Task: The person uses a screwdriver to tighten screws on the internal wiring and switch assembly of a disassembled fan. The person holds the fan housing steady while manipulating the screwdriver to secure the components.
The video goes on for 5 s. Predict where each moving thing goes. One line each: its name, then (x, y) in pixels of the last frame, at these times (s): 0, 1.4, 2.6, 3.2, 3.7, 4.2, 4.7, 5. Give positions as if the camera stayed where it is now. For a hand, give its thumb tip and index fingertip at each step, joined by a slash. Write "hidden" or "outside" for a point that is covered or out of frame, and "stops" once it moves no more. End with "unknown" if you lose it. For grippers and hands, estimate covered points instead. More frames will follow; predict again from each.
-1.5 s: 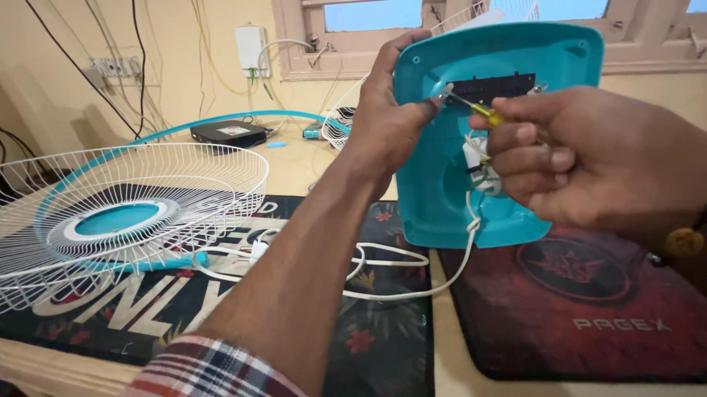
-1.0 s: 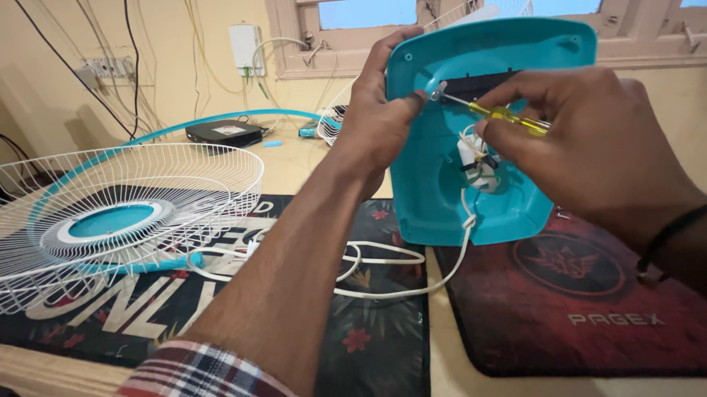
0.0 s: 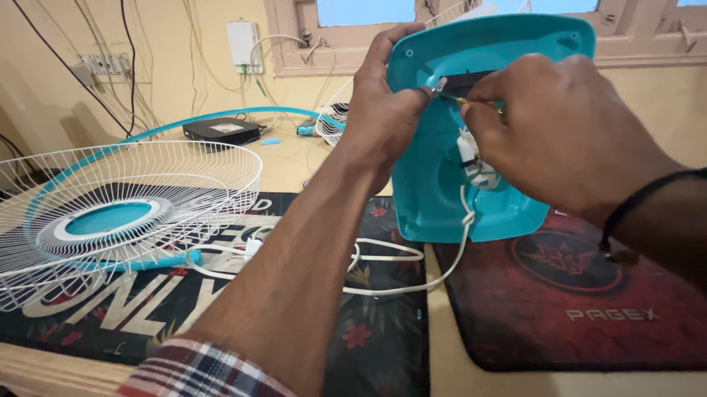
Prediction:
yellow-handled screwdriver: (484, 106) (504, 100) (491, 111) (487, 106) (477, 113) (498, 114) (505, 101) (497, 108)
right hand: (473, 109)/(477, 108) (517, 126)/(501, 102) (490, 123)/(479, 96) (492, 116)/(478, 102) (494, 106)/(484, 119) (510, 98)/(517, 125) (492, 118)/(487, 93) (488, 121)/(480, 102)

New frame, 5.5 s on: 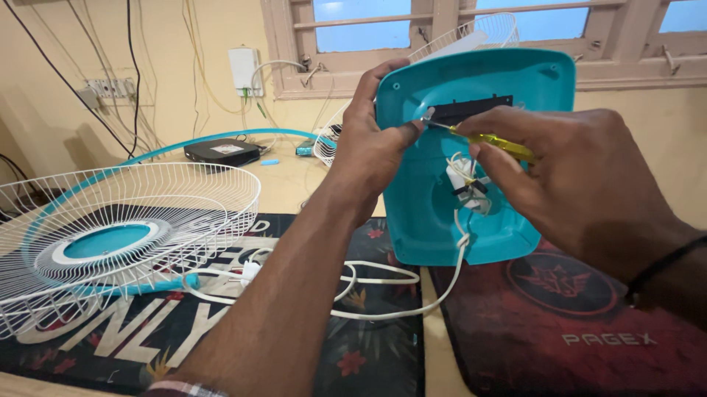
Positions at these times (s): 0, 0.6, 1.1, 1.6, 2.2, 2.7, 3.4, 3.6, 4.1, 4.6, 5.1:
yellow-handled screwdriver: (484, 137) (484, 123) (453, 138) (454, 144) (491, 125) (479, 138) (461, 134) (448, 129) (446, 137) (454, 142) (502, 130)
left hand: (426, 121)/(409, 62) (420, 126)/(412, 63) (419, 124)/(413, 61) (415, 132)/(407, 63) (424, 127)/(405, 62) (423, 127)/(404, 60) (419, 128)/(409, 64) (418, 129)/(408, 66) (414, 133)/(408, 68) (404, 137)/(406, 69) (389, 137)/(402, 71)
right hand: (474, 152)/(466, 130) (466, 132)/(459, 122) (455, 138)/(460, 129) (470, 133)/(488, 151) (493, 137)/(503, 125) (472, 152)/(482, 129) (451, 135)/(474, 128) (463, 140)/(481, 136) (452, 138)/(468, 150) (465, 130)/(487, 147) (501, 114)/(518, 144)

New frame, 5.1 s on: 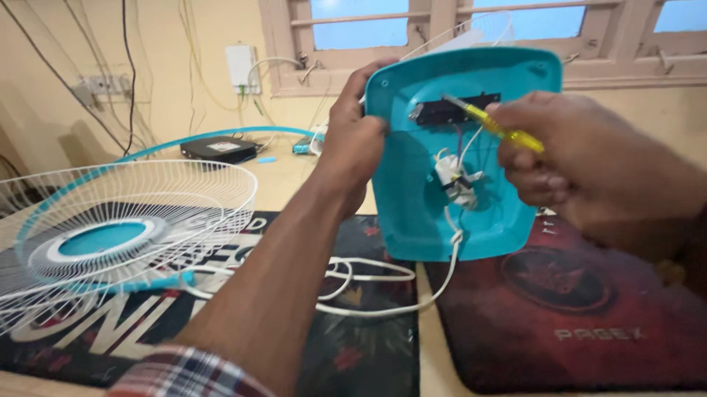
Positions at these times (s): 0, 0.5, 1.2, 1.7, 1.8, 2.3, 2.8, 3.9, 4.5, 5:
yellow-handled screwdriver: (494, 126) (474, 126) (468, 131) (465, 121) (460, 123) (457, 120) (477, 121) (466, 119) (445, 122) (440, 138)
left hand: (383, 134)/(396, 67) (409, 128)/(397, 89) (417, 124)/(399, 89) (415, 125)/(399, 89) (415, 124)/(399, 87) (416, 122)/(402, 88) (418, 122)/(404, 87) (418, 122)/(406, 86) (415, 120)/(403, 86) (406, 123)/(395, 93)
right hand: (493, 110)/(510, 139) (469, 138)/(472, 112) (463, 142)/(467, 124) (461, 134)/(474, 122) (442, 126)/(461, 113) (464, 121)/(469, 137) (480, 131)/(484, 123) (454, 132)/(442, 114) (451, 122)/(450, 121) (446, 135)/(452, 143)

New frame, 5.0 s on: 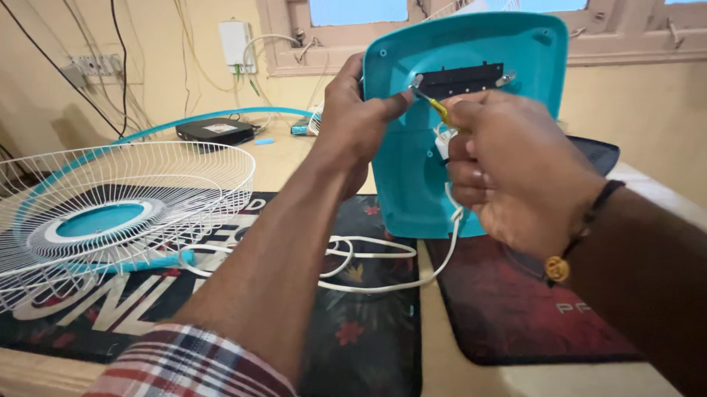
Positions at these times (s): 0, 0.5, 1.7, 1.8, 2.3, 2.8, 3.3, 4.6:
yellow-handled screwdriver: (444, 112) (478, 96) (475, 104) (475, 103) (470, 94) (447, 104) (471, 108) (608, 90)
left hand: (409, 98)/(397, 66) (412, 101)/(399, 62) (405, 104)/(395, 61) (407, 102)/(398, 60) (396, 106)/(399, 59) (390, 105)/(396, 55) (400, 97)/(396, 65) (439, 74)/(405, 49)
right hand: (451, 109)/(457, 117) (468, 108)/(469, 84) (465, 114)/(464, 95) (464, 114)/(464, 95) (464, 102)/(459, 86) (454, 100)/(446, 111) (474, 93)/(446, 122) (626, 94)/(602, 112)

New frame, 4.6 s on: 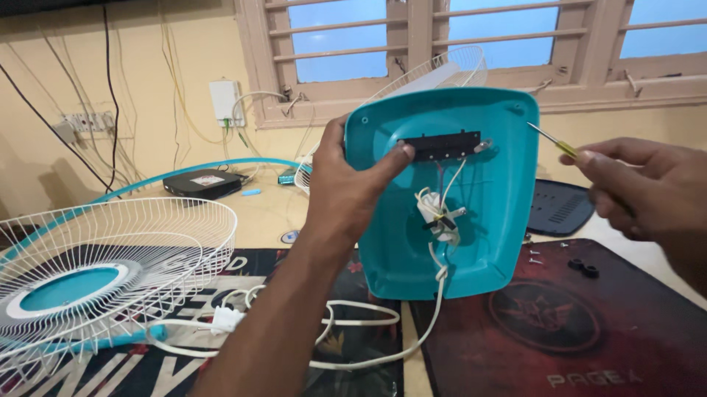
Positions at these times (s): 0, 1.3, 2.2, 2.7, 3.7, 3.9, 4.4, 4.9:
yellow-handled screwdriver: (574, 154) (575, 211) (509, 248) (503, 249) (501, 244) (498, 244) (502, 250) (503, 258)
left hand: (410, 148)/(378, 122) (422, 156)/(382, 86) (447, 220)/(308, 137) (452, 227)/(320, 137) (445, 224)/(312, 153) (443, 221)/(318, 157) (442, 223)/(315, 153) (445, 222)/(314, 152)
right hand: (591, 160)/(572, 173) (585, 224)/(581, 219) (510, 262)/(514, 246) (497, 257)/(504, 244) (496, 255)/(500, 240) (489, 252)/(493, 240) (499, 264)/(501, 242) (499, 272)/(498, 251)

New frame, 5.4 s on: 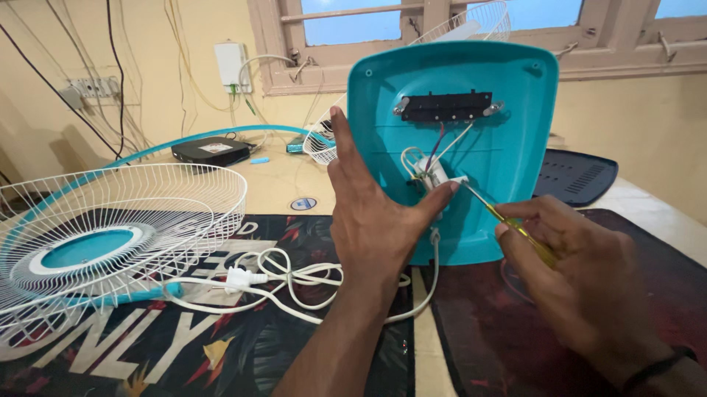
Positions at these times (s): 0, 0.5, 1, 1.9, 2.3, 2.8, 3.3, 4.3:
yellow-handled screwdriver: (510, 224) (504, 217) (504, 214) (501, 214) (498, 216) (493, 218) (485, 204) (504, 223)
left hand: (457, 190)/(325, 110) (459, 190)/(387, 121) (457, 180)/(419, 167) (463, 197)/(433, 161) (464, 186)/(432, 147) (463, 189)/(436, 153) (463, 184)/(438, 151) (457, 190)/(420, 164)
right hand: (505, 239)/(508, 216) (510, 229)/(513, 219) (506, 224)/(514, 218) (510, 222)/(505, 222) (504, 223)/(502, 221) (505, 222)/(488, 228) (495, 212)/(479, 205) (505, 240)/(504, 215)

